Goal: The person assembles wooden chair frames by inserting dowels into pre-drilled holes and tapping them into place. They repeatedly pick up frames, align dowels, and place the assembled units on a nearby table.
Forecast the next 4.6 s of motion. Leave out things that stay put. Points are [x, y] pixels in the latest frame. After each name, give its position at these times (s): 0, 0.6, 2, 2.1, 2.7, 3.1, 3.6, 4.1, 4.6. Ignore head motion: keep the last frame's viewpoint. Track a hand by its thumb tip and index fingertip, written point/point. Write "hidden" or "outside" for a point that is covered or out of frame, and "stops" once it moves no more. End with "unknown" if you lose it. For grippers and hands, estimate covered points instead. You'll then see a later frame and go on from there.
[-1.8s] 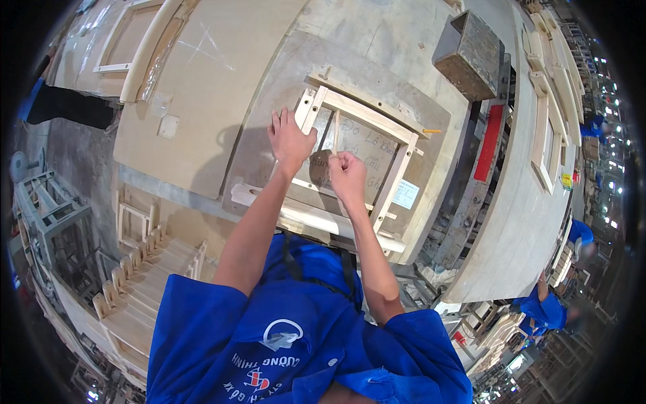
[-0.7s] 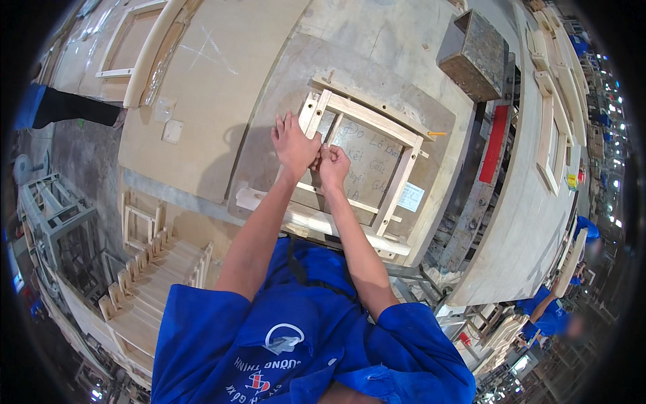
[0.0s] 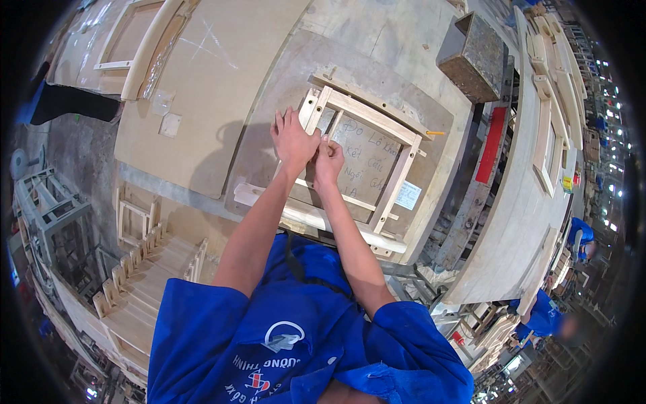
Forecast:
thin wooden dowel: [331, 132] [332, 130] [326, 127] [327, 128] [330, 144] [386, 159] [383, 154] [383, 154] [377, 161]
right hand: [326, 136]/[322, 142] [329, 136]/[322, 142] [323, 137]/[314, 141] [323, 139]/[315, 143] [332, 166]/[327, 167] [388, 180]/[386, 181] [379, 166]/[377, 165] [376, 162]/[379, 166] [369, 178]/[362, 180]

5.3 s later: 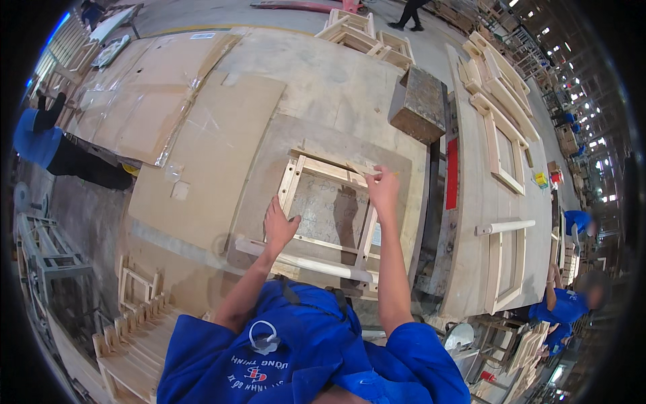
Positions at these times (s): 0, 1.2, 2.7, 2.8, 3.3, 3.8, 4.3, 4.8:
wooden chair frame: [325, 214] [326, 215] [154, 115] stops
wooden chair frame: [507, 265] [507, 265] [507, 265] [507, 265] [506, 254] [498, 263] outside outside
thin wooden dowel: [361, 172] [359, 152] [359, 152] [359, 152] [359, 152] hidden hidden hidden
left hand: [298, 218]/[275, 196] [318, 274]/[321, 264] [198, 126]/[191, 112] [215, 159]/[208, 145] [246, 246]/[238, 234] [265, 232]/[261, 218] [408, 361]/[416, 341] outside/[419, 401]
right hand: [368, 176]/[377, 168] [404, 254]/[404, 252] [398, 290]/[401, 291] [403, 285]/[401, 286] [483, 268]/[498, 275] [473, 268]/[482, 272] outside outside

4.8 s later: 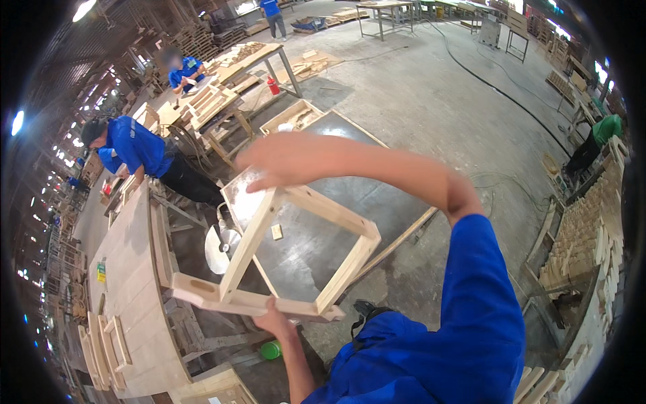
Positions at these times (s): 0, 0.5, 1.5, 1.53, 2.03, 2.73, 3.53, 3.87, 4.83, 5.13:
wooden chair frame: [288, 255] [335, 277] [333, 266] [332, 266] [333, 266] [336, 267] [334, 269] [296, 280] outside outside
left hand: [273, 298]/[257, 297] [346, 304]/[346, 309] [342, 312]/[321, 304] [342, 312]/[321, 305] [343, 312]/[321, 307] [308, 271]/[289, 262] [376, 291]/[369, 282] [317, 283]/[310, 279] outside outside
right hand: [251, 197]/[251, 176] [372, 281]/[386, 272] [355, 245]/[355, 228] [352, 242]/[352, 225] [349, 236]/[344, 220] [373, 272]/[372, 253] [404, 286]/[406, 282] [353, 306]/[354, 303] outside/[214, 402] outside

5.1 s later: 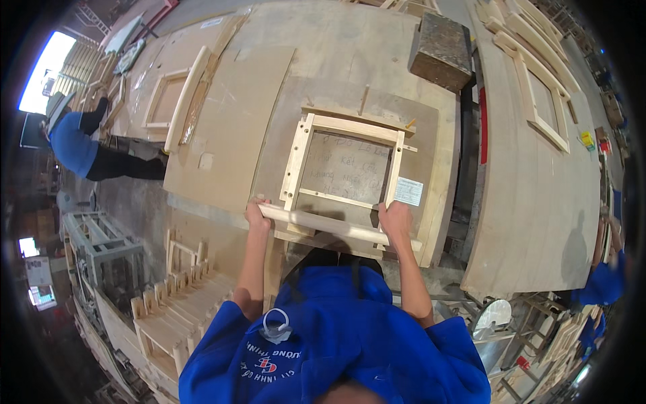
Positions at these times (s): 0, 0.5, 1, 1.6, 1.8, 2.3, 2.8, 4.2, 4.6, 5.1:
thin wooden dowel: [363, 100] [363, 100] [363, 100] [363, 102] [372, 85] [333, 172] [328, 159] [333, 156] [328, 171] [386, 164]
left hand: [259, 200]/[260, 197] [269, 194]/[271, 196] [302, 142]/[279, 130] [319, 139]/[304, 124] stops
right hand: [384, 206]/[393, 217] [385, 202]/[397, 211] [386, 194]/[405, 192] [385, 92]/[369, 91] [380, 86]/[373, 86] [314, 200]/[315, 212] [319, 183]/[320, 198] [323, 170]/[322, 177] [325, 196]/[324, 203] [386, 185]/[386, 193]

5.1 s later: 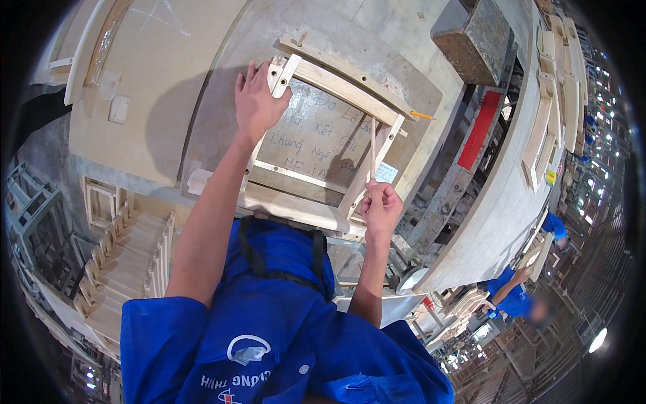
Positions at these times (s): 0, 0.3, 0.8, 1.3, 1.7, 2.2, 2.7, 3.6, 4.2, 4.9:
wooden chair frame: [315, 147] [315, 147] [314, 152] [313, 157] [308, 164] [306, 181] [309, 167] [307, 162] [202, 67] [160, 26]
thin wooden dowel: [373, 151] [359, 147] [359, 141] [356, 148] [364, 113] [381, 99] [386, 87] [389, 74] stops
right hand: [369, 180]/[366, 190] [344, 173]/[339, 179] [350, 155]/[347, 157] [343, 178]/[339, 182] [370, 147]/[373, 145] [409, 120]/[409, 123] [399, 103]/[422, 91] [423, 191]/[429, 181] [449, 238]/[452, 229] [404, 234]/[403, 230]

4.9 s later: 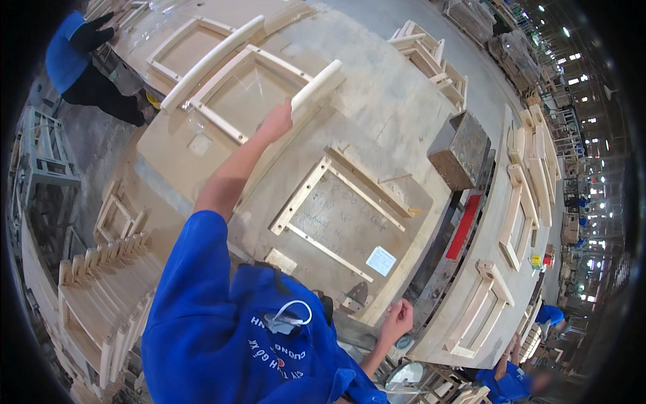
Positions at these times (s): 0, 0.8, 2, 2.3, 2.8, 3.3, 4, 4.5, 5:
wooden chair frame: [480, 309] [480, 309] [468, 305] [450, 348] outside outside [310, 403] outside outside
left hand: [289, 118]/[288, 102] [276, 142]/[277, 130] [270, 233]/[271, 219] [330, 268]/[337, 254] [390, 395]/[420, 372] outside [295, 393]/[289, 388] [292, 398]/[285, 393] [291, 402]/[285, 394]
right hand: [400, 302]/[399, 300] [398, 290]/[398, 288] [437, 321]/[439, 332] [427, 384]/[428, 390] outside outside outside outside outside

